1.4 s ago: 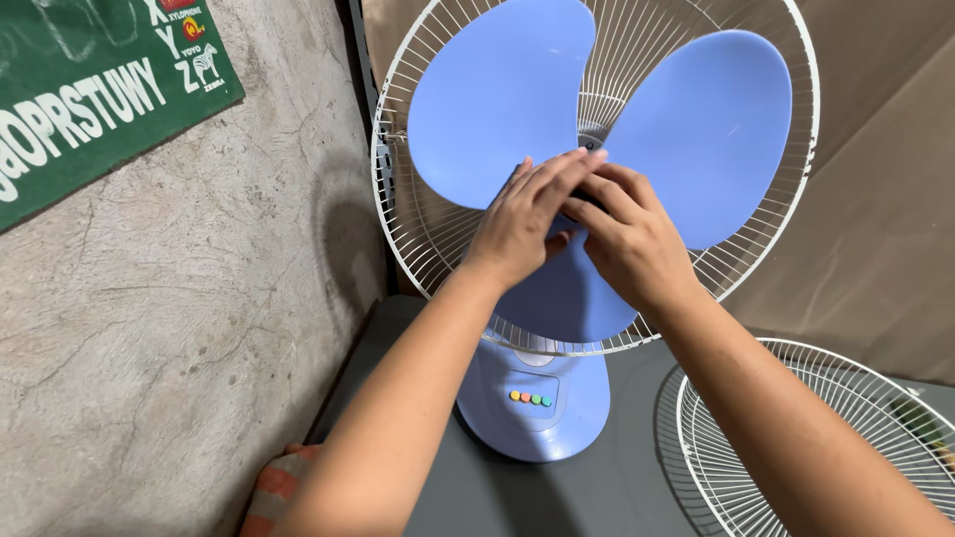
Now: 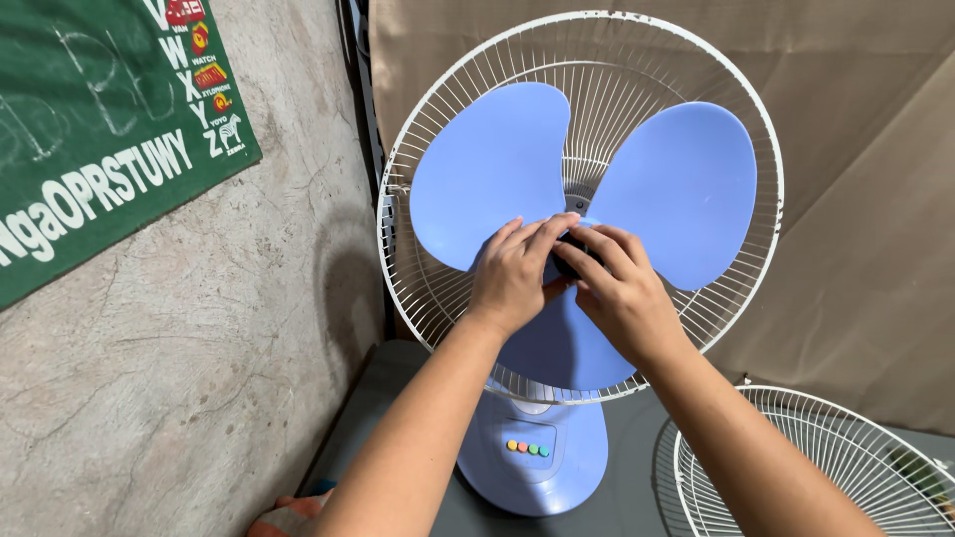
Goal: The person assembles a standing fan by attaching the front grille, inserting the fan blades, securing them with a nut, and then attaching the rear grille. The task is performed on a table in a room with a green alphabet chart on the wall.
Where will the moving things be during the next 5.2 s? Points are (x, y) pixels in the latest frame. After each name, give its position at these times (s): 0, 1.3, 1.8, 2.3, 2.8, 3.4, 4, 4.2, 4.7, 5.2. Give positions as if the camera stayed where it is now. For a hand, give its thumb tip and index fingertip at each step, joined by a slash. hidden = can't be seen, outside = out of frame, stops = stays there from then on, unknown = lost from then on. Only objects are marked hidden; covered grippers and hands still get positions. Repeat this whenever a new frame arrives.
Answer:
left hand: (571, 271)/(572, 213) (553, 249)/(564, 221) (570, 276)/(572, 230) (557, 288)/(580, 226) (567, 278)/(585, 221) (571, 277)/(589, 224) (571, 278)/(585, 226) (575, 275)/(586, 225) (569, 278)/(590, 217) (571, 278)/(589, 225)
right hand: (586, 290)/(558, 242) (584, 290)/(575, 236) (583, 282)/(597, 232) (587, 285)/(595, 232) (590, 288)/(597, 230) (589, 291)/(590, 233) (585, 284)/(588, 232) (598, 285)/(579, 240) (581, 284)/(590, 231) (584, 296)/(567, 265)

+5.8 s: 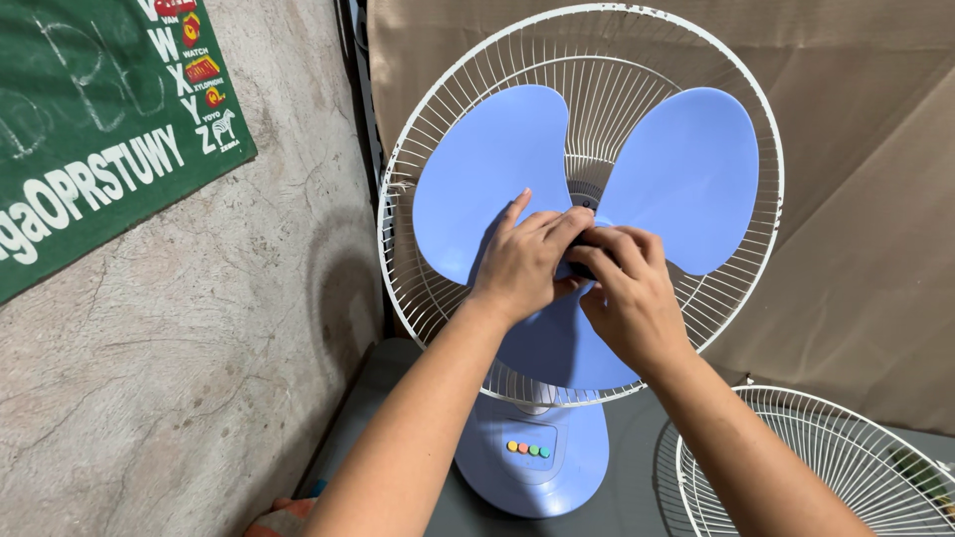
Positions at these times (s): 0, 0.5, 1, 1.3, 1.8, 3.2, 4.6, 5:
right hand: (598, 288)/(571, 252) (584, 283)/(580, 244) (587, 277)/(622, 229) (587, 305)/(569, 271) (613, 287)/(627, 234) (591, 286)/(619, 224) (581, 286)/(573, 273) (590, 291)/(574, 244)

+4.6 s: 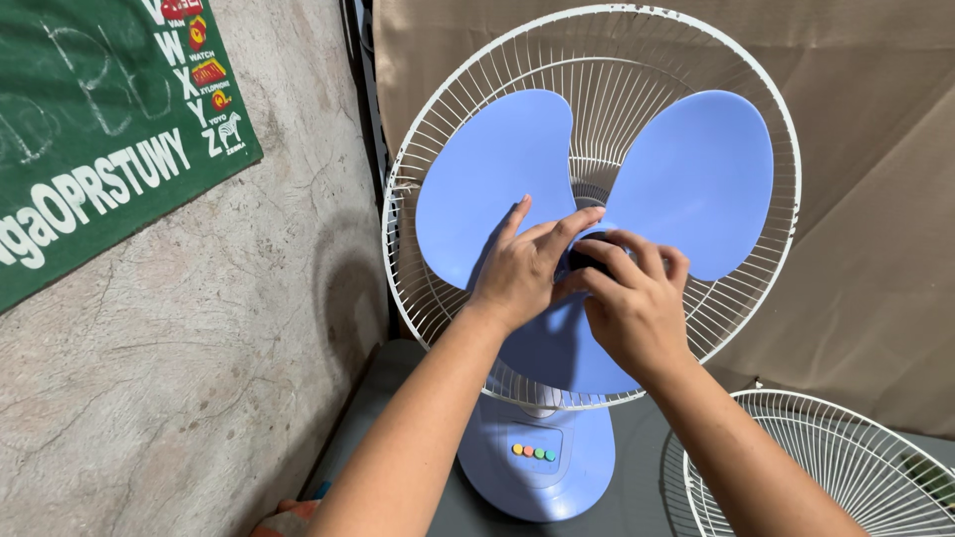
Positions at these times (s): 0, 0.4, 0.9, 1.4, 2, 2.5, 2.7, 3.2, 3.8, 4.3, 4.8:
left hand: (588, 282)/(596, 210) (576, 278)/(594, 210) (569, 279)/(579, 216) (562, 270)/(583, 215) (570, 277)/(584, 220) (574, 276)/(586, 217) (567, 276)/(585, 220) (559, 275)/(584, 221) (556, 275)/(590, 224) (554, 267)/(591, 220) (548, 271)/(590, 223)
right hand: (588, 289)/(580, 277) (596, 295)/(581, 248) (567, 275)/(611, 230) (560, 271)/(605, 223) (560, 276)/(609, 229) (567, 277)/(609, 226) (581, 282)/(595, 229) (565, 275)/(618, 250) (593, 294)/(593, 245) (564, 271)/(609, 244) (574, 287)/(584, 252)

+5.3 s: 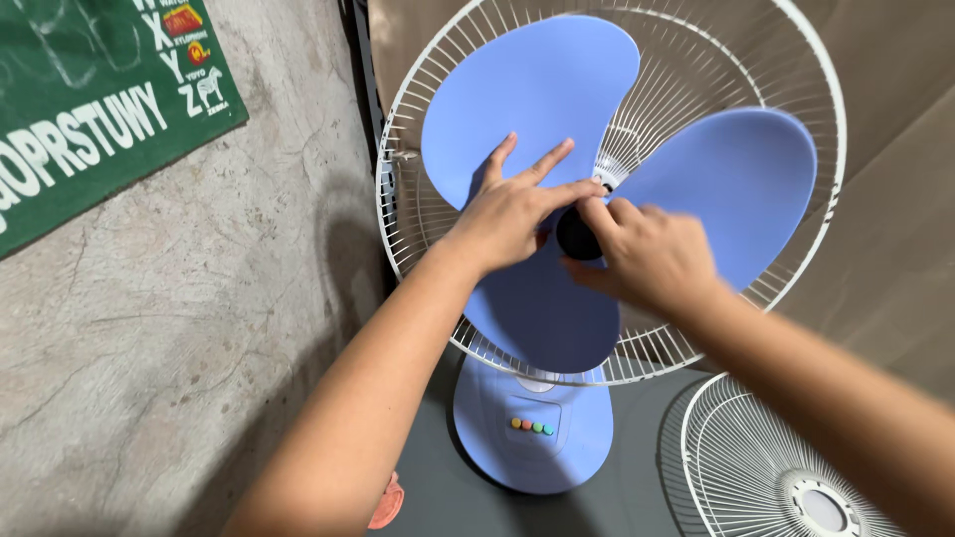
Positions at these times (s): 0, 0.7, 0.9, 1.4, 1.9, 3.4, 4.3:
black blade nut: (582, 233) (590, 221) (590, 223) (583, 223) (584, 224) (589, 213) (589, 213)
blue three-blade fan propeller: (585, 225) (592, 211) (592, 214) (585, 215) (586, 214) (610, 203) (610, 203)
white front grille with logo: (806, 485) (806, 485) (806, 485) (806, 485) (806, 485) outside outside
left hand: (544, 221)/(599, 181) (555, 230)/(605, 180) (549, 231)/(604, 181) (541, 225)/(599, 176) (546, 224)/(600, 183) (708, 441)/(710, 376) (596, 293)/(581, 311)
right hand: (568, 265)/(594, 206) (576, 245)/(595, 208) (587, 252)/(586, 219) (573, 261)/(609, 202) (572, 249)/(599, 216) (885, 456)/(821, 403) (808, 301)/(815, 330)

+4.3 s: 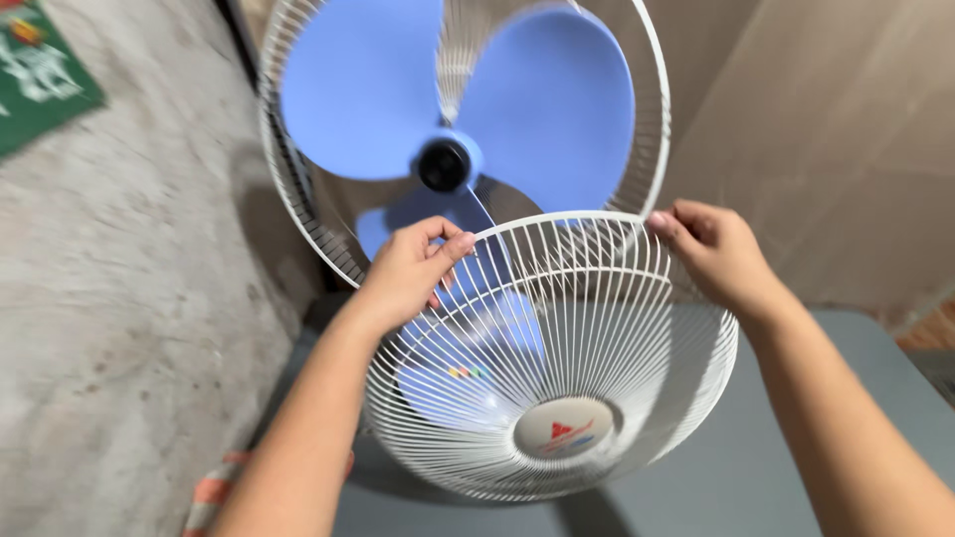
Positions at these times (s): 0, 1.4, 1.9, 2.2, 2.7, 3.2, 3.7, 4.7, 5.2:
white front grille with logo: (555, 365) (458, 164) (464, 184) (458, 162) (462, 158) (460, 157) (473, 157) (475, 163) (467, 168)
left hand: (470, 239)/(464, 258) outside outside/(413, 1) outside outside outside outside outside outside
right hand: (654, 220)/(667, 245) (666, 56)/(664, 77) (676, 56)/(666, 80) (662, 13)/(651, 31) outside outside outside outside outside

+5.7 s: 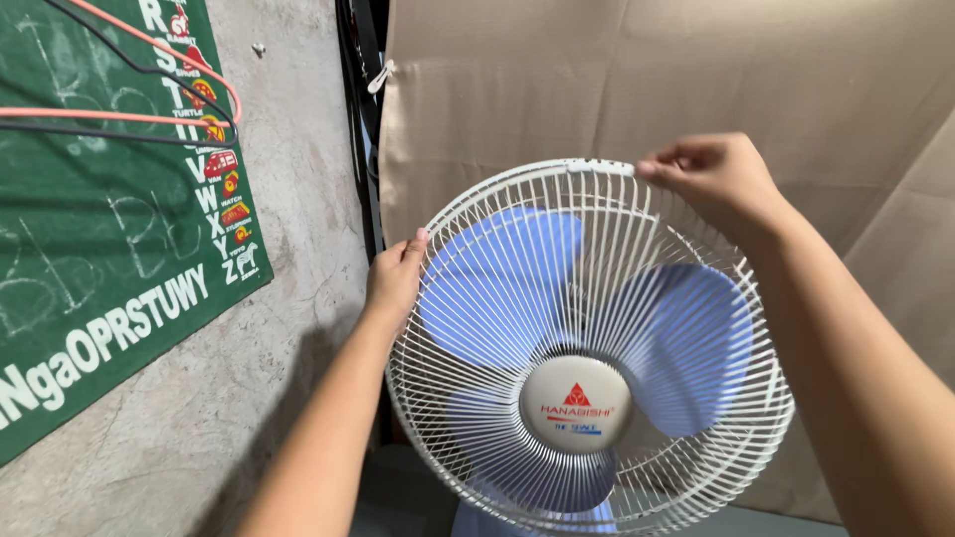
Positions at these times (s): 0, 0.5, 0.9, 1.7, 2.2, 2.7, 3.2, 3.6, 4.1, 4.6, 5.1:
white front grille with logo: (582, 373) (575, 367) (572, 361) (572, 411) (566, 460) (582, 421) (582, 343) (573, 364) (597, 330) (592, 346) (588, 344)
left hand: (426, 230)/(434, 258) (462, 187)/(454, 216) (456, 187)/(442, 210) (391, 406)/(415, 405) (388, 432)/(413, 449) (370, 413)/(376, 409) (390, 326)/(359, 324) (400, 354)/(367, 351) (411, 330)/(379, 327) (417, 352)/(389, 346) (391, 354)/(388, 352)
right hand: (640, 170)/(647, 164) (684, 182)/(673, 178) (682, 179)/(681, 171) (661, 204)/(663, 198) (762, 438)/(770, 416) (790, 445)/(806, 406) (790, 296)/(802, 266) (756, 311)/(768, 285) (794, 270)/(800, 247) (775, 284)/(785, 261) (772, 310)/(789, 281)

